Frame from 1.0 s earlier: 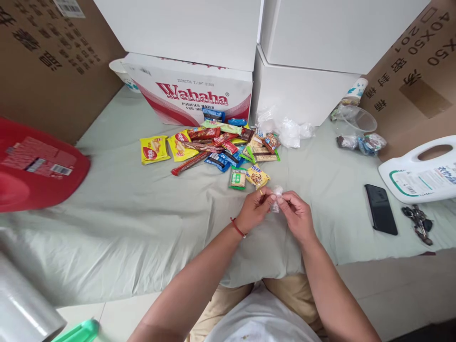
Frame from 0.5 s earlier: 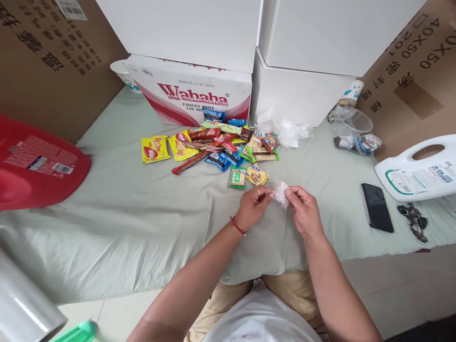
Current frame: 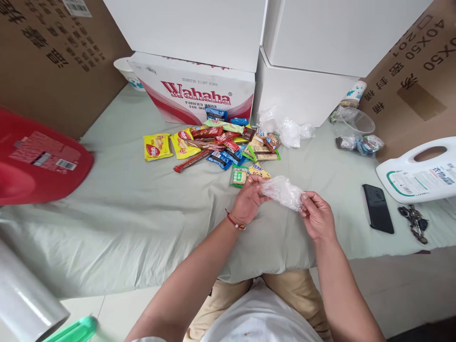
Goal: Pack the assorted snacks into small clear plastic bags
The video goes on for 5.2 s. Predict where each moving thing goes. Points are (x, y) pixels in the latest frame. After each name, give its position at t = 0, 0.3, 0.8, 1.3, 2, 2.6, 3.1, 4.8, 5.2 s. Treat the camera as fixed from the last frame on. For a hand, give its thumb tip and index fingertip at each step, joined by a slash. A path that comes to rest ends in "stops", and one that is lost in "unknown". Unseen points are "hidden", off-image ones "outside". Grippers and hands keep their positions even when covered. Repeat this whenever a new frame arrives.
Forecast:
clear plastic wrap sheet: (283, 192) (284, 196) (278, 202) (289, 193) (288, 199) (283, 213) (270, 221) (282, 213) (279, 202)
left hand: (263, 186)/(262, 182) (272, 187)/(266, 187) (271, 186)/(261, 192) (301, 219)/(291, 206) (276, 200)/(269, 205) (249, 208)/(237, 204) (230, 222)/(222, 216) (261, 195)/(255, 207) (250, 191)/(242, 202)
right hand: (303, 194)/(302, 197) (301, 195)/(299, 198) (294, 195)/(291, 200) (305, 197)/(303, 203) (312, 210)/(309, 197) (322, 226)/(317, 222) (321, 221)/(318, 209) (326, 207)/(322, 185) (324, 191)/(299, 191)

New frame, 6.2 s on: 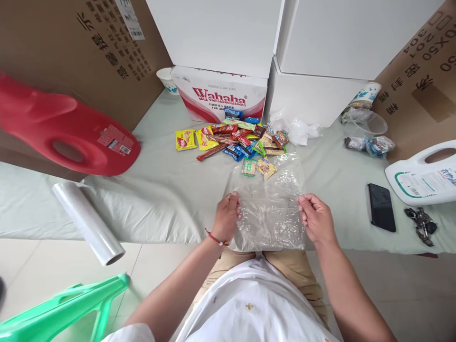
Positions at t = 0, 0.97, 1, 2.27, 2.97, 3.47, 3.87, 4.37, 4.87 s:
blue snack packet: (252, 120) (252, 120) (252, 120) (252, 120) (284, 146) (259, 197) stops
left hand: (240, 190)/(238, 204) (244, 205)/(245, 191) (244, 207)/(245, 192) (241, 206)/(242, 191) stops
right hand: (298, 197)/(299, 203) (312, 202)/(311, 200) (311, 196)/(309, 194) unknown

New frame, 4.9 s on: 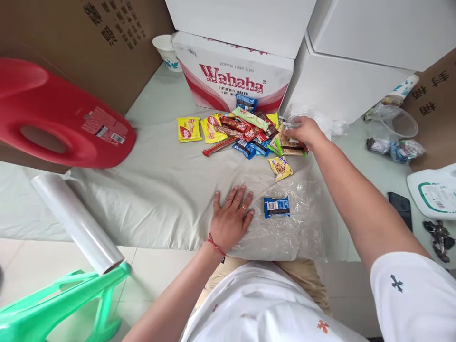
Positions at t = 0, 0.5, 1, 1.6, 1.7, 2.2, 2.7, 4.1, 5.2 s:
green cracker packet: hidden hidden hidden hidden hidden hidden hidden (268, 207) (276, 203)
blue snack packet: (276, 206) (276, 206) (272, 208) (271, 210) (272, 210) (270, 209) hidden hidden (284, 216)
white and blue snack packet: hidden (280, 205) (277, 206) (276, 207) (276, 207) (275, 207) (273, 212) (269, 224) (273, 220)
left hand: (251, 211)/(255, 195) (251, 211)/(255, 195) (250, 193)/(247, 176) (291, 190)/(282, 174) (278, 192)/(273, 176) (246, 187)/(247, 179) (262, 205)/(259, 186) (243, 218)/(239, 193) (276, 225)/(275, 219)
right hand: (284, 132)/(294, 124) (281, 214)/(271, 197) (280, 216)/(272, 207) (281, 214)/(268, 205) (281, 215)/(268, 206) (285, 215)/(270, 207) (281, 216)/(268, 202) (271, 213)/(267, 213) (282, 255)/(277, 247)

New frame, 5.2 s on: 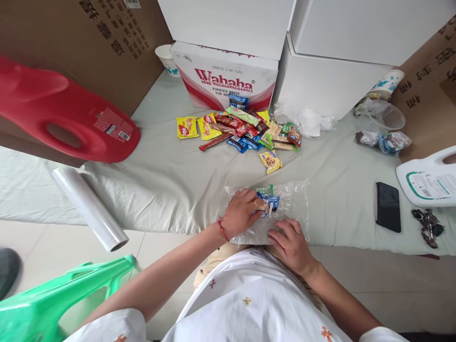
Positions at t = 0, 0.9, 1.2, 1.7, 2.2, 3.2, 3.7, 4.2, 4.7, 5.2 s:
blue snack packet: (271, 202) (274, 191) (274, 189) (269, 193) (270, 193) (271, 200) (280, 192) (267, 197) (274, 198) (273, 198)
white and blue snack packet: (262, 207) (269, 208) (270, 205) (270, 209) (273, 208) (255, 189) (258, 192) (256, 199) (254, 207) (254, 207)
left hand: (265, 211)/(265, 206) (262, 196)/(265, 193) (267, 193)/(264, 186) (256, 185)/(257, 187) (250, 195)/(249, 187) (249, 189)/(253, 183) (258, 188)/(264, 184) (252, 187)/(258, 183) stops
right hand: (271, 239)/(266, 231) (282, 204)/(275, 200) (276, 215)/(268, 214) (274, 203)/(276, 189) (281, 208)/(279, 203) (268, 191)/(263, 175) (284, 190)/(282, 188) (266, 188)/(266, 185) (271, 191)/(270, 190) (270, 192)/(272, 190)

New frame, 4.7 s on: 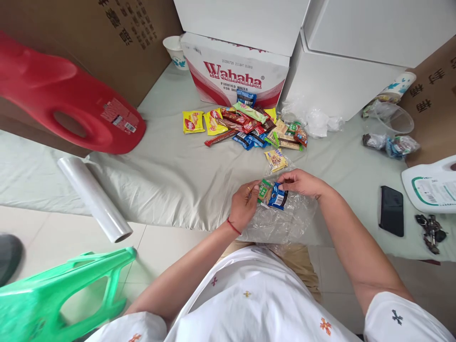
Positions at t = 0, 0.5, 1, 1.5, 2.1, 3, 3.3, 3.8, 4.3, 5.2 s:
blue snack packet: (278, 197) (277, 197) (278, 198) (272, 191) (273, 196) (271, 199) (270, 196) (261, 190) (258, 196) (266, 197)
white and blue snack packet: (266, 202) (266, 202) (266, 202) (266, 202) (266, 202) (266, 202) (258, 205) (251, 201) hidden hidden
left hand: (257, 186)/(262, 183) (255, 187)/(260, 184) (254, 187)/(259, 184) (254, 188)/(260, 184) (255, 188)/(261, 186) (253, 189)/(259, 186) (252, 189)/(258, 185) (249, 185)/(254, 182) (253, 191)/(261, 184) (266, 208)/(267, 201)
right hand: (275, 190)/(274, 189) (275, 190)/(276, 189) (274, 189)/(274, 187) (269, 183)/(270, 183) (271, 190)/(272, 188) (266, 194)/(270, 191) (266, 190)/(269, 187) (261, 181)/(266, 181) (265, 181)/(257, 170) (289, 243)/(277, 232)

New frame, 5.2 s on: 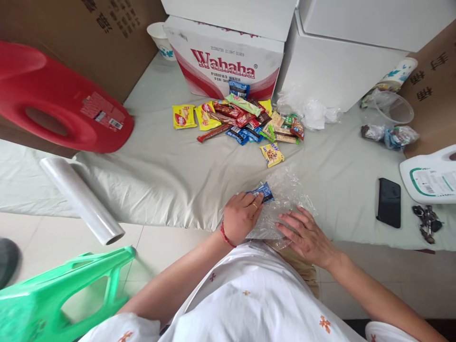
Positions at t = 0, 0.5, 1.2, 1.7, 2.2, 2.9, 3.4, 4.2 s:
clear plastic wrap sheet: (278, 207) (265, 213) (250, 200) (248, 201) (267, 200) (267, 202) (259, 202) (252, 202)
blue snack packet: (263, 193) (265, 195) (257, 197) (259, 198) (261, 199) (262, 200) (262, 201) (247, 200)
left hand: (263, 204)/(264, 197) (253, 202)/(267, 201) (233, 199)/(232, 204) (260, 210)/(268, 196) (258, 203)/(260, 185) (260, 202)/(259, 185) (261, 202)/(260, 183) (226, 197)/(224, 198)
right hand: (287, 239)/(274, 229) (270, 187)/(263, 187) (261, 185)/(259, 189) (262, 189)/(259, 190) (305, 176)/(307, 175) (314, 179)/(312, 180) (286, 207)/(287, 187) (255, 210)/(245, 202)

